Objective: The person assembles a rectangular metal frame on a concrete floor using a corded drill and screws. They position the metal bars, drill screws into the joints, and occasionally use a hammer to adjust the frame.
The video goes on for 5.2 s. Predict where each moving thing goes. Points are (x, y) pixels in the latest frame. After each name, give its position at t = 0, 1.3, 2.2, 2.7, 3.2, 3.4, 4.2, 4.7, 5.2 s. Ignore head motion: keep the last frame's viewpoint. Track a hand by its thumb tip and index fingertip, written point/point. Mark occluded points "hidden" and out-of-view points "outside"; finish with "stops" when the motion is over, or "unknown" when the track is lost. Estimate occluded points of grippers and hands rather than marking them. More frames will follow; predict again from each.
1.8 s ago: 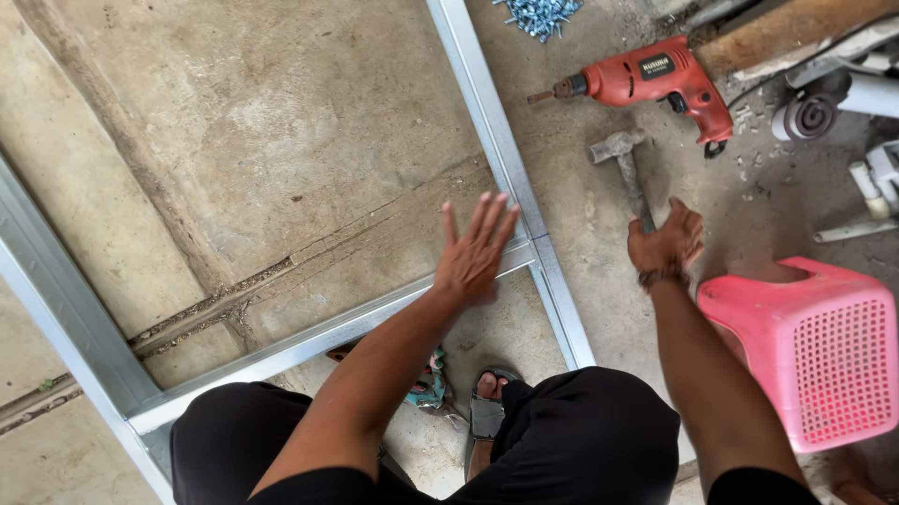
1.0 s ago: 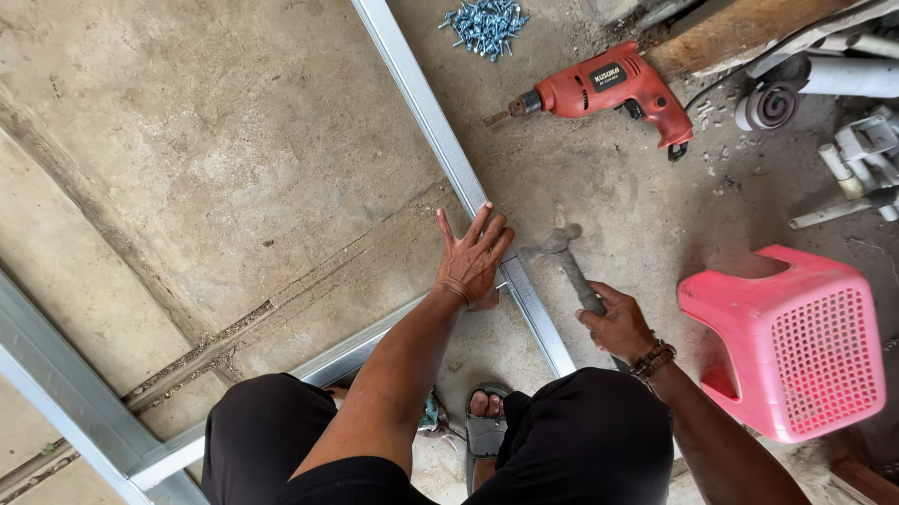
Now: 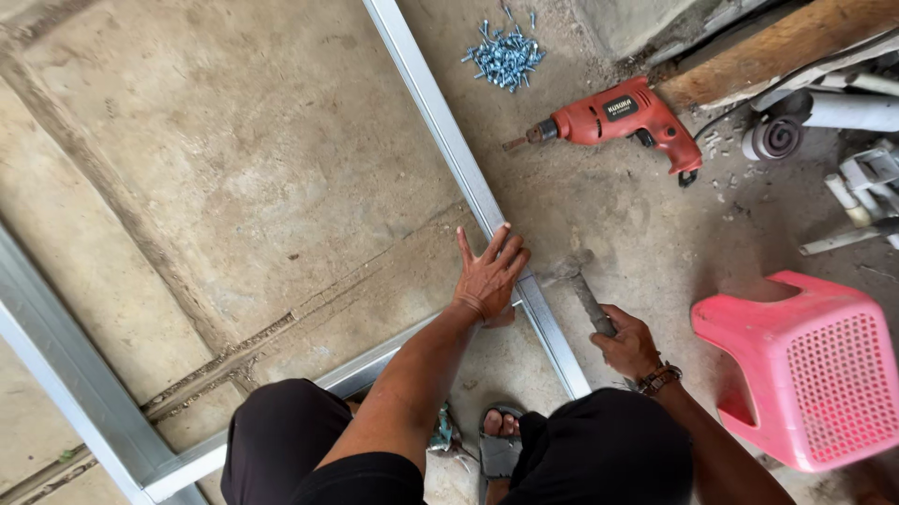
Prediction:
long steel channel bar: (478, 196) (507, 164) (511, 144) (508, 159) (484, 158) (481, 161) (459, 156) (457, 142) (460, 140)
short steel crossbar: (341, 379) (350, 380) (356, 372) (320, 340) (341, 318) (329, 326) (306, 333) (292, 340) (235, 350)
left hand: (503, 298)/(528, 250) (493, 309)/(500, 220) (245, 438)/(186, 481) (209, 401)/(140, 449) (212, 378)/(122, 393) (311, 309)/(246, 246) (474, 242)/(494, 203) (481, 224)/(500, 188) (480, 220)/(497, 178)
right hand: (590, 336)/(590, 310) (542, 257)/(569, 249) (557, 241)/(584, 245) (525, 211)/(563, 216) (498, 212)/(535, 219) (489, 209)/(517, 203) (500, 279)/(518, 247) (509, 263)/(513, 238) (501, 265)/(525, 223)

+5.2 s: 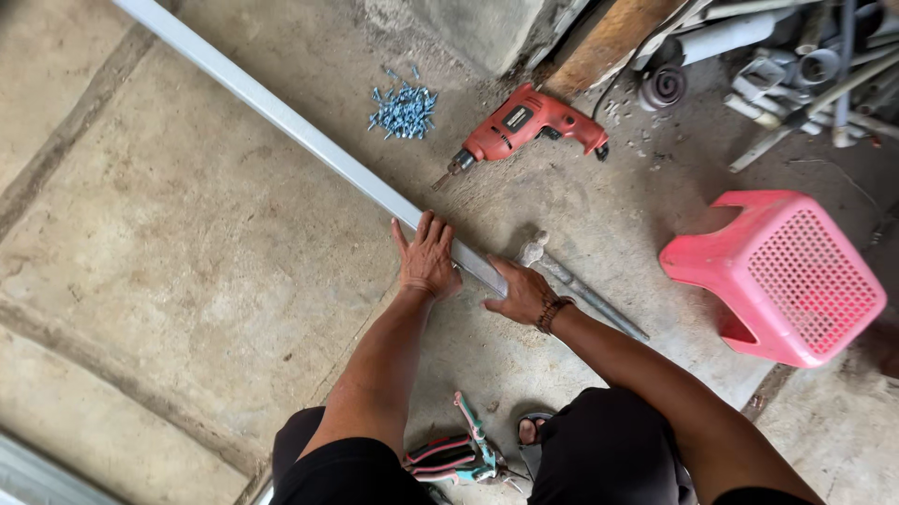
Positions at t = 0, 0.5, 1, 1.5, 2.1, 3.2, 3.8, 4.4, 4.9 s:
red corded drill: (518, 123) (518, 123) (518, 123) (518, 123) (518, 123) (520, 133) (512, 142) (592, 219) (591, 213)
short steel crossbar: (263, 497) (283, 468) (301, 441) (307, 447) (314, 445) stops
left hand: (448, 270)/(448, 226) (454, 269)/(456, 229) (458, 279)/(459, 235) (466, 277)/(446, 216) (463, 280)/(465, 279) (452, 303)/(450, 304) (447, 300)/(446, 303) (429, 260)/(431, 256) (439, 257)/(444, 252)
right hand: (484, 303)/(490, 255) (510, 215)/(513, 205) (418, 125)/(419, 113) (472, 184)/(472, 180) (500, 190)/(500, 171) (536, 150)/(560, 142) (537, 163)/(535, 151) (644, 245)/(631, 231) (645, 244)/(634, 229)

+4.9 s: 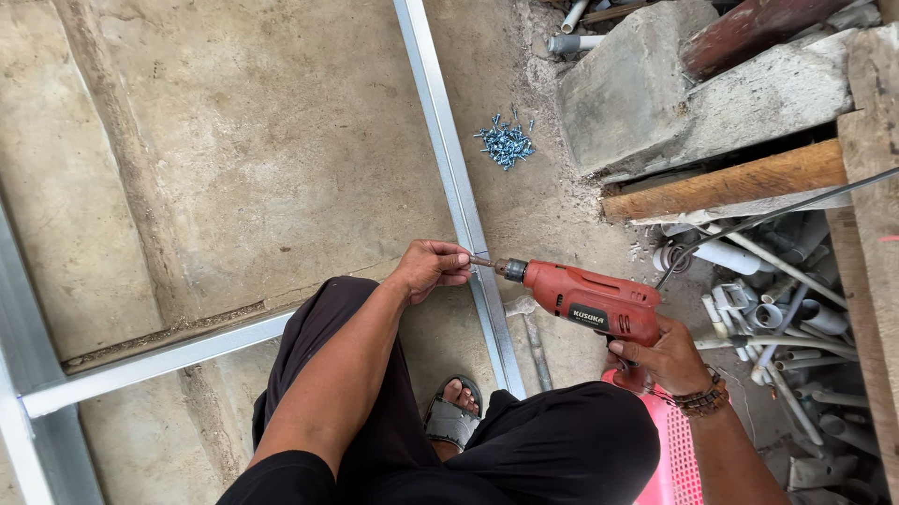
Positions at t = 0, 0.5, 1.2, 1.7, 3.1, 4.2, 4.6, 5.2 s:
red corded drill: (591, 302) (596, 306) (589, 303) (570, 286) (561, 270) stops
small blue screw: (471, 258) (476, 269) (490, 263) (488, 261) (479, 258) stops
left hand: (464, 256)/(468, 256) (470, 266)/(473, 268) (473, 215)/(442, 208) (492, 219)/(450, 211) (561, 301)/(547, 231) (569, 298)/(548, 241) (570, 298)/(550, 242) (571, 305)/(553, 246)
right hand: (618, 345)/(616, 331) (634, 353)/(626, 320) (619, 356)/(625, 308) (595, 337)/(610, 293) (588, 311)/(596, 298) (585, 310)/(601, 310) (588, 321)/(607, 331) (592, 325)/(610, 339)

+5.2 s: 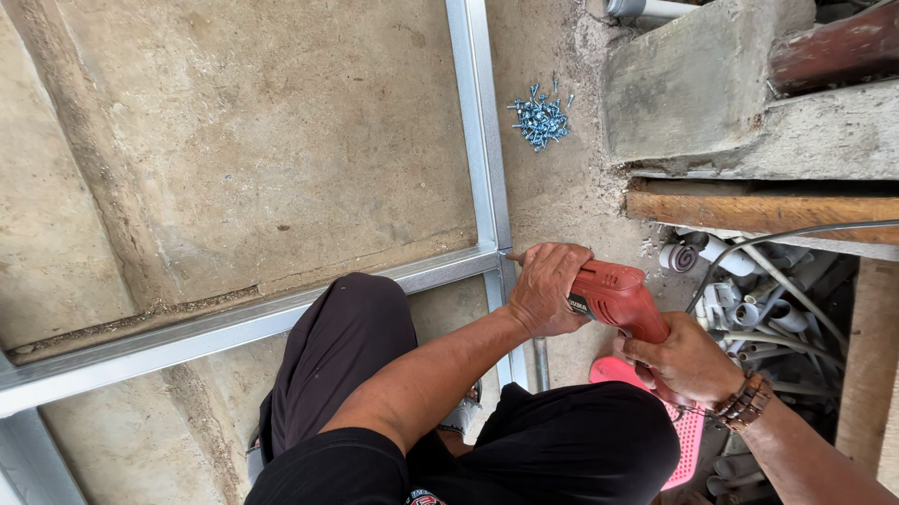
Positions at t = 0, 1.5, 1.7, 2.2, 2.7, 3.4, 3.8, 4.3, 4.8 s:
red corded drill: (604, 292) (599, 291) (603, 292) (599, 285) (605, 276) (635, 279) (613, 236) (602, 214) (594, 212)
short steel crossbar: (256, 321) (256, 321) (256, 321) (254, 322) (249, 320) (249, 316) (243, 319) (230, 320) (228, 317)
small blue screw: (503, 255) (501, 255) (499, 253) (514, 257) (514, 254) (546, 239) (534, 190) (521, 175) (519, 167)
left hand: (597, 316)/(591, 256) (597, 315)/(587, 255) (596, 316)/(592, 248) (464, 285)/(515, 211) (458, 279)/(507, 211) (463, 275)/(500, 198) (462, 273)/(491, 193) (455, 274)/(487, 195) (446, 269)/(500, 205)
right hand: (620, 343)/(635, 358) (614, 343)/(625, 356) (618, 342)/(622, 349) (618, 339)/(617, 345) (631, 325)/(631, 330) (650, 330)/(632, 317) (629, 272)/(601, 255) (610, 243)/(603, 238) (602, 239)/(605, 245)

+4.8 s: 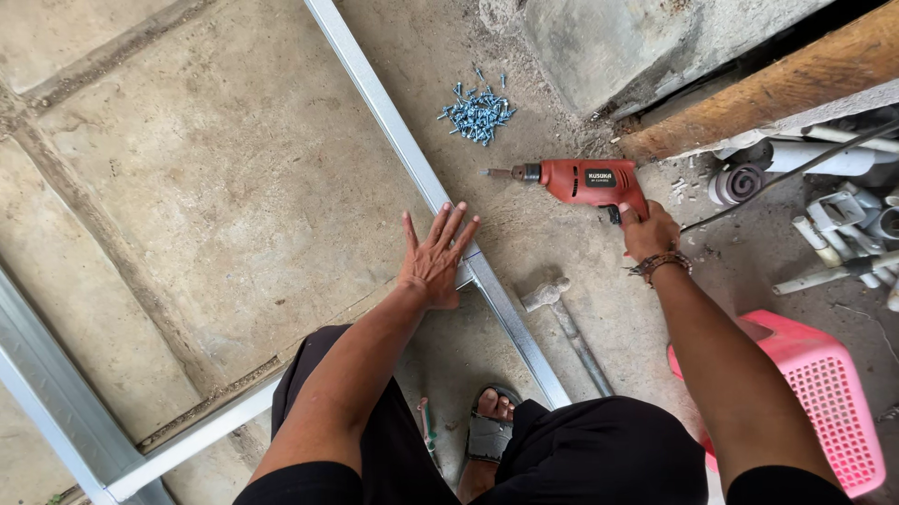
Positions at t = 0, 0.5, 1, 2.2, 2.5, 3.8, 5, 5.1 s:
metal hammer: (572, 331) (572, 331) (568, 298) (552, 317) (546, 308) (543, 287) stops
short steel crossbar: (267, 394) (266, 395) (267, 396) (275, 391) (276, 391) (249, 401) stops
left hand: (445, 297)/(473, 217) (458, 293)/(474, 227) (460, 293)/(476, 227) (444, 305)/(477, 223) (446, 303)/(478, 222) (493, 280)/(474, 235) (455, 298)/(474, 232) (455, 299)/(475, 233)
right hand: (621, 206)/(635, 210) (567, 331)/(588, 309) (561, 312)/(566, 308) (535, 325)/(513, 322) (536, 315)/(513, 303) (539, 278)/(531, 297) (531, 300)/(535, 298) (532, 300)/(536, 297)

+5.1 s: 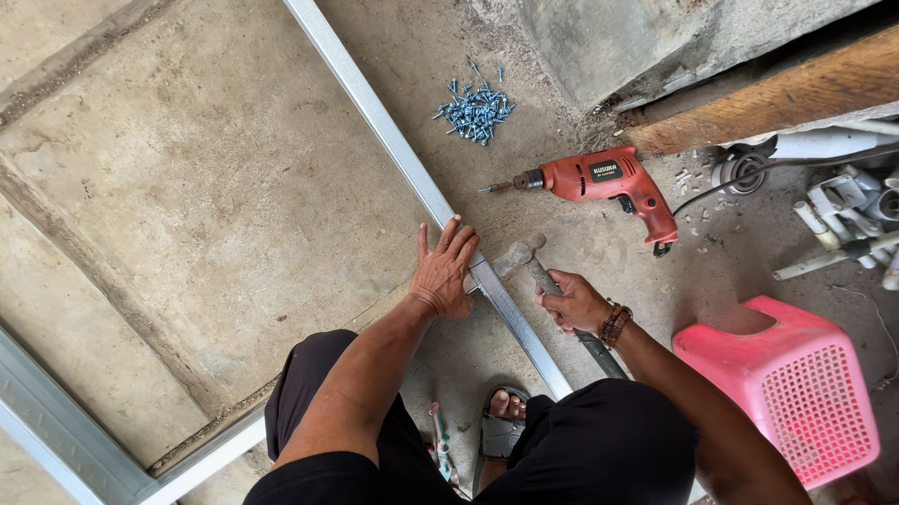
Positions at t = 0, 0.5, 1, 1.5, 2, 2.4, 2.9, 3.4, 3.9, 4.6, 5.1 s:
metal hammer: (552, 292) (551, 287) (560, 290) (567, 326) stops
red corded drill: (598, 177) (598, 177) (598, 177) (598, 177) (600, 181) (643, 224) (585, 305) (575, 303) (574, 301) (571, 288) (565, 297)
long steel channel bar: (434, 202) (436, 201) (436, 202) (439, 207) (440, 205) (443, 203) (451, 201) (454, 201) (454, 203) (459, 205) (464, 208)
short steel crossbar: (256, 428) (259, 426) (258, 426) (262, 425) (267, 420) (277, 419) (299, 408) (302, 409) stops
small blue screw: (485, 189) (485, 189) (485, 189) (485, 189) (485, 184) (499, 203) (438, 287) (426, 289) (426, 289) (424, 285) (418, 279)
left hand: (459, 303)/(476, 235) (462, 303)/(477, 235) (464, 303)/(477, 236) (466, 304)/(477, 237) (468, 304)/(478, 232) (471, 303)/(481, 231) (477, 299)/(491, 229) (479, 300)/(494, 229) (477, 302)/(496, 228) (483, 303)/(500, 231) (485, 306)/(505, 235)
right hand: (537, 300)/(540, 296) (539, 295)/(539, 289) (548, 296)/(544, 290) (619, 197)/(634, 190) (617, 191)/(616, 196) (680, 262)/(670, 240) (652, 349)/(681, 327) (638, 348)/(668, 324) (646, 347)/(672, 323) (647, 335)/(645, 322) (638, 351)/(650, 340)

